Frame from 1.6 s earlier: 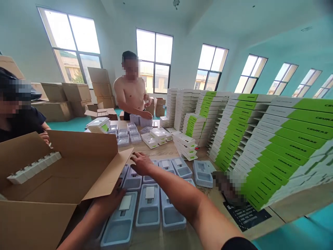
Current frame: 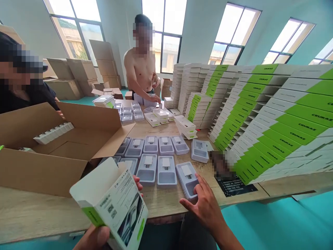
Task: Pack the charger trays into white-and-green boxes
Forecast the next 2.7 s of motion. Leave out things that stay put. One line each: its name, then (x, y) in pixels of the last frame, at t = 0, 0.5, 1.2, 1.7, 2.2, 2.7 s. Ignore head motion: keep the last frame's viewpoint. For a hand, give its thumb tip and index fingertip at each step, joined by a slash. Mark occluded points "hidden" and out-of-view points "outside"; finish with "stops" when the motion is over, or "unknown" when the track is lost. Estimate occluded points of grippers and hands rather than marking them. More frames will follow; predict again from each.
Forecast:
white-and-green box: (116, 206) (128, 213) (133, 219) (156, 203) (158, 202) (164, 204)
plastic tray with charger: (187, 181) (184, 234) (153, 225) (159, 194) (157, 199) hidden
left hand: (94, 235)/(126, 179) outside/(137, 186) outside/(146, 189) (139, 218)/(137, 195) (137, 214)/(146, 201) (139, 221)/(147, 218)
right hand: (181, 196)/(191, 193) outside/(196, 229) outside/(164, 192) (170, 211)/(175, 189) (170, 207)/(163, 199) (166, 217)/(167, 213)

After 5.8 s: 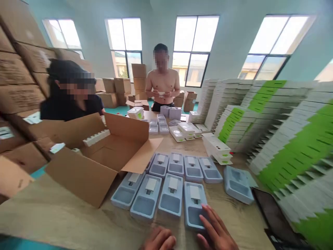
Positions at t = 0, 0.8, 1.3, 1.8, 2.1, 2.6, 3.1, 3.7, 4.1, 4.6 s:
white-and-green box: (216, 144) (219, 143) (177, 190) (163, 244) (156, 246) outside (166, 244) outside outside outside
plastic tray with charger: (195, 205) (195, 205) (195, 205) (207, 223) (212, 232) outside outside (207, 247) (198, 245) hidden
right hand: (204, 235)/(201, 219) (218, 151)/(228, 140) outside/(192, 247) (208, 245)/(215, 236) outside/(226, 233) outside outside outside/(230, 225) outside outside

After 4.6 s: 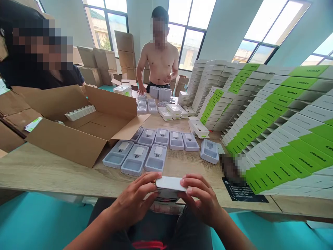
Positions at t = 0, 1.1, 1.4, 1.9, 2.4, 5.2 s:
left hand: (152, 192)/(162, 190) (161, 185)/(170, 184) (158, 189)/(167, 186) (157, 194)/(157, 191) (165, 198)/(166, 182) unknown
right hand: (185, 193)/(180, 192) (178, 187)/(179, 190) (181, 198)/(178, 191) (182, 195)/(177, 191) (172, 199)/(165, 184) (223, 98)/(213, 96)

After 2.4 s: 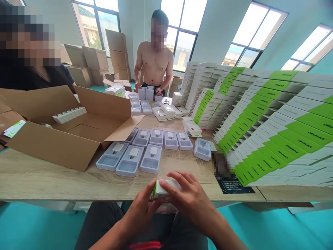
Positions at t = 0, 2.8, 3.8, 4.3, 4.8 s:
white-and-green box: (192, 126) (192, 126) (184, 124) (166, 174) (155, 162)
right hand: (168, 197)/(161, 183) (214, 99)/(205, 97) (183, 134)/(192, 121) (181, 185)/(176, 163) (177, 154)/(178, 145)

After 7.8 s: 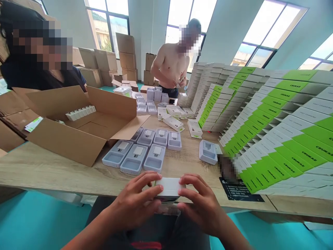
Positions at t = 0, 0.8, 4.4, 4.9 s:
empty plastic tray: (208, 151) (208, 151) (198, 149) (198, 150)
right hand: (181, 199)/(178, 198) (180, 194)/(176, 191) (204, 148)/(204, 144) (210, 145)/(210, 143)

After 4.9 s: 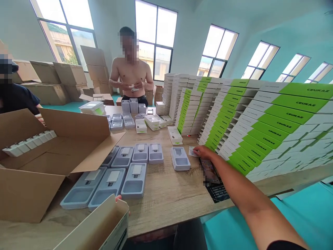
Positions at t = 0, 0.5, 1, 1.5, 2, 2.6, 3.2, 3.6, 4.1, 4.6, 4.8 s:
white-and-green box: hidden (116, 215) (114, 222) (102, 229) outside (132, 224) (155, 212) (145, 223) (142, 228) (143, 220) (144, 223)
plastic tray with charger: (134, 179) (134, 179) (134, 179) (147, 201) (150, 206) (163, 229) (157, 198) (144, 216) hidden hidden hidden
white paper leaflet: (193, 151) (174, 180) (118, 233) hidden hidden hidden hidden hidden hidden hidden hidden
right hand: (191, 150)/(191, 148) (183, 169)/(176, 173) (133, 221)/(123, 213) (140, 225)/(150, 203) (155, 221)/(157, 206) outside/(154, 207) (167, 213)/(174, 189) (163, 219)/(155, 215) (154, 230)/(154, 229) (154, 217)/(153, 219) (154, 230)/(150, 224)

